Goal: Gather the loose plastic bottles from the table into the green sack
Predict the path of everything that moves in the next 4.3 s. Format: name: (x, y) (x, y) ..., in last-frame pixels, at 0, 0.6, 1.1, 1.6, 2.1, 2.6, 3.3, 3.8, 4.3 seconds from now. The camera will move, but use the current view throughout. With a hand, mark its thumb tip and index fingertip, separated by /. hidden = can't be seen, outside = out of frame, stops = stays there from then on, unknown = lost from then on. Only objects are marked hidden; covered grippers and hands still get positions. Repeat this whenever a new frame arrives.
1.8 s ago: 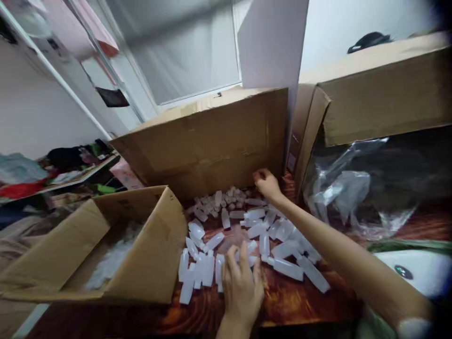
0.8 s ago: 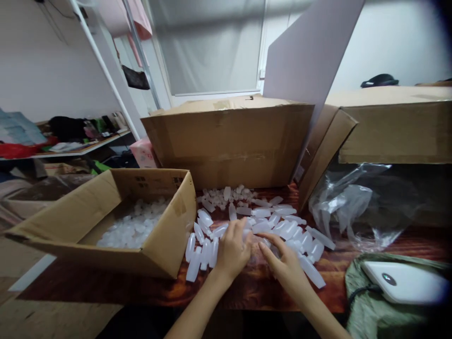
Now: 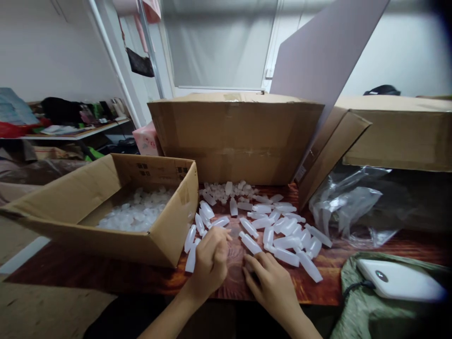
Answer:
bunch of translucent plastic bottles: hidden (236, 325) (239, 338) (252, 305) (278, 320) (273, 323) (269, 311) (230, 285) (196, 256)
small translucent plastic bottle: (285, 256) (285, 256) (285, 256) (284, 256) (280, 299) (280, 309) hidden hidden hidden
small translucent plastic bottle: (309, 266) (309, 266) (309, 266) (309, 266) (309, 266) (306, 263) (276, 308) hidden hidden
left hand: (220, 243)/(227, 256) (229, 287)/(238, 312) (237, 297)/(242, 319) (247, 279)/(256, 291) (269, 274)/(284, 304) (269, 277)/(279, 312) (253, 271)/(275, 294) (220, 251)/(227, 261) (190, 240)/(197, 243)
right hand: (250, 268)/(244, 257) (258, 258)/(256, 248) outside (282, 259)/(274, 245) (288, 314)/(273, 283) (304, 264)/(297, 247) (281, 317)/(279, 299) (258, 257)/(247, 242) (231, 244)/(226, 233)

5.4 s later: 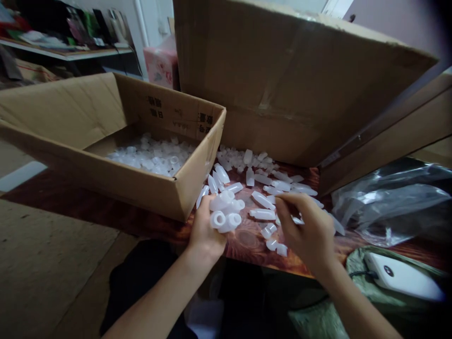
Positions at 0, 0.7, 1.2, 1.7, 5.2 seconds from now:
bunch of translucent plastic bottles: (225, 213) (237, 205) (233, 205) (230, 209) (244, 226)
small translucent plastic bottle: (263, 215) (253, 230) (235, 224) hidden hidden
left hand: (219, 196)/(224, 201) (225, 191)/(238, 193) (220, 187)/(232, 192) (220, 185)/(225, 193) (238, 194)/(243, 203)
right hand: (269, 209)/(267, 205) (257, 234)/(263, 224) (238, 231)/(239, 216) (261, 213)/(261, 210) (278, 225)/(267, 219)

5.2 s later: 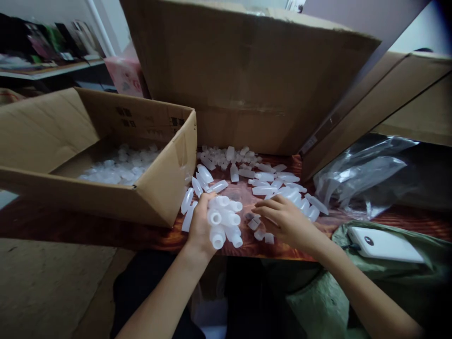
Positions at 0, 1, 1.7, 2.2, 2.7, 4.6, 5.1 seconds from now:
bunch of translucent plastic bottles: (225, 221) (233, 226) (234, 222) (235, 221) (232, 219) (224, 218) (224, 218)
left hand: (217, 192)/(223, 199) (226, 198)/(223, 208) (223, 198)/(226, 203) (224, 200)/(227, 204) (221, 197)/(223, 205) (214, 191)/(219, 198) (216, 191)/(217, 201)
right hand: (262, 216)/(250, 211) (253, 218)/(247, 214) (248, 208)/(245, 205) (244, 206)/(254, 208) (235, 200)/(259, 214) (251, 225)/(253, 222) (241, 223)/(236, 215)

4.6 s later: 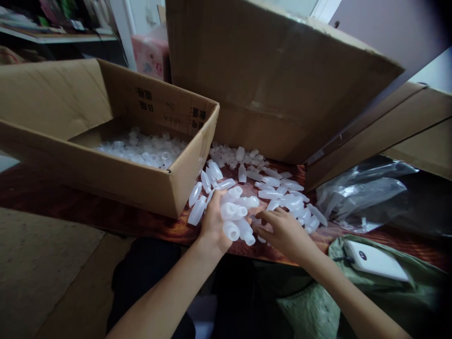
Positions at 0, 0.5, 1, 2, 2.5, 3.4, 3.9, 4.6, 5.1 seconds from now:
bunch of translucent plastic bottles: (237, 216) (240, 216) (240, 218) (243, 222) (244, 224) (248, 226) (252, 227) (255, 234) (255, 235)
left hand: (230, 187)/(233, 195) (232, 188)/(231, 198) (231, 190)/(233, 198) (240, 194)/(237, 204) (241, 197)/(234, 206) (240, 198)/(244, 206) (246, 200)/(243, 209) (251, 203)/(248, 214) (253, 204)/(250, 217)
right hand: (256, 225)/(258, 223) (259, 222)/(256, 214) (256, 225)/(252, 220) (259, 224)/(266, 229) (257, 229)/(254, 224) (286, 212)/(276, 219) (273, 215)/(265, 205) (270, 222)/(273, 220) (274, 220)/(274, 218)

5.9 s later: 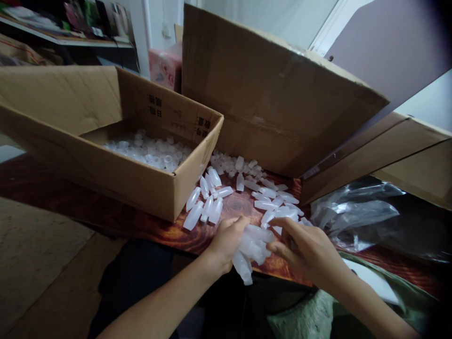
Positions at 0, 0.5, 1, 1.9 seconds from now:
bunch of translucent plastic bottles: (251, 250) (252, 254) (247, 239) (246, 234)
left hand: (253, 215)/(250, 228) (256, 221)/(250, 232) (242, 209)/(238, 220) (237, 206)/(231, 221)
right hand: (267, 244)/(268, 231) (277, 255)/(266, 238) (283, 235)/(282, 232) (258, 248)/(251, 235)

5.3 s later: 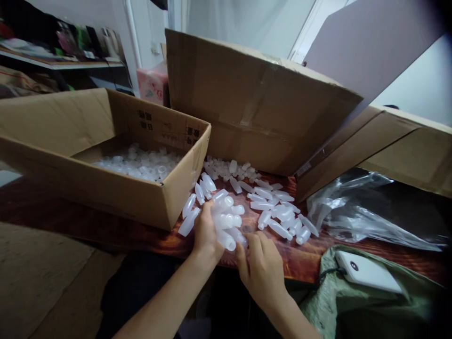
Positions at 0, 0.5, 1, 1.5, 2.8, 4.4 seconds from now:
bunch of translucent plastic bottles: (227, 221) (229, 224) (231, 227) (238, 234) (249, 247) outside
right hand: (239, 241)/(241, 246) (265, 190)/(258, 205) (263, 178)/(267, 178) (260, 177)/(263, 177) (263, 291)/(255, 275) outside

